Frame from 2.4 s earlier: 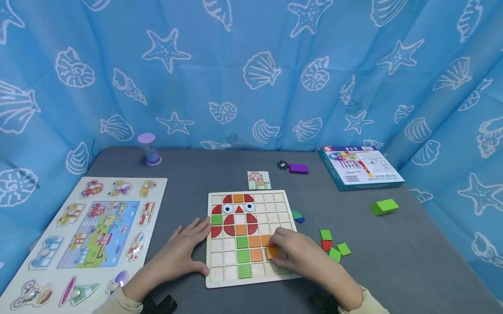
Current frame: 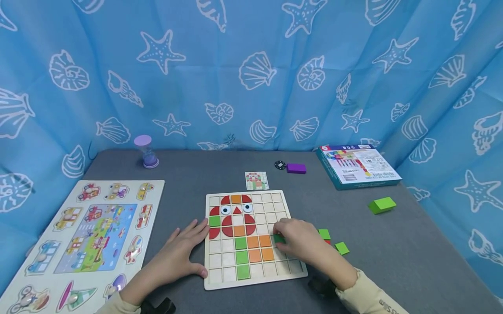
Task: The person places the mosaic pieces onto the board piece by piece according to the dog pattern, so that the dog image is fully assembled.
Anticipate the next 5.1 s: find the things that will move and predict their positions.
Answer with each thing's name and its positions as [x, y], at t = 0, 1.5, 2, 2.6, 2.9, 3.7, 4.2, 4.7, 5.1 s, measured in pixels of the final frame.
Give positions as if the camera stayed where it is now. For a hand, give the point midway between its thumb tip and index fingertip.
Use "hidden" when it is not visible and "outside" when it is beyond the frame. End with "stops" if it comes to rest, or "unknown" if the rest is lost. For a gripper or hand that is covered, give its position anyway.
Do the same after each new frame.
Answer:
light green square tile: [325, 234] [324, 233] [312, 231] [280, 252] stops
light green square tile: [342, 249] [342, 249] [342, 249] [342, 249] [342, 249] [344, 247] [297, 260] [283, 267] [282, 267]
right hand: [279, 242] [327, 234] [313, 235] [282, 257] [298, 247] [343, 249] [298, 263] [284, 271] [297, 258]

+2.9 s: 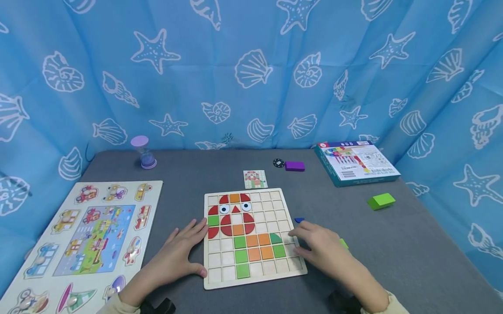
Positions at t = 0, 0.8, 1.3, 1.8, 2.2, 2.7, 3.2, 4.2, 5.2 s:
light green square tile: [343, 243] [343, 244] [296, 258] [283, 265] stops
red quarter-circle tile: [325, 242] [325, 242] [325, 242] [325, 242] [324, 242] [324, 242] [317, 237] [256, 204] [257, 206]
right hand: [298, 245] [342, 247] [297, 261] [284, 269] [296, 256] [328, 246] [319, 240] [257, 208] [324, 250]

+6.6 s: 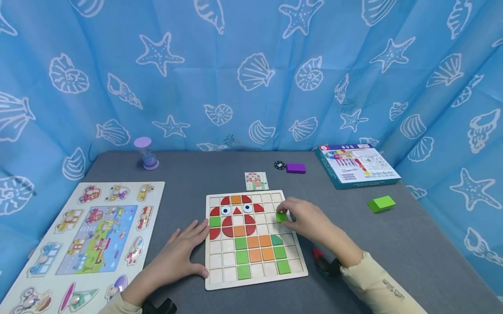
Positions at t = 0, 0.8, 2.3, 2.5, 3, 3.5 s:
light green square tile: [281, 217] [260, 217] stops
red quarter-circle tile: [317, 253] [317, 253] [265, 228] stops
right hand: [285, 221] [267, 218] [268, 231] [265, 231] [279, 222] unknown

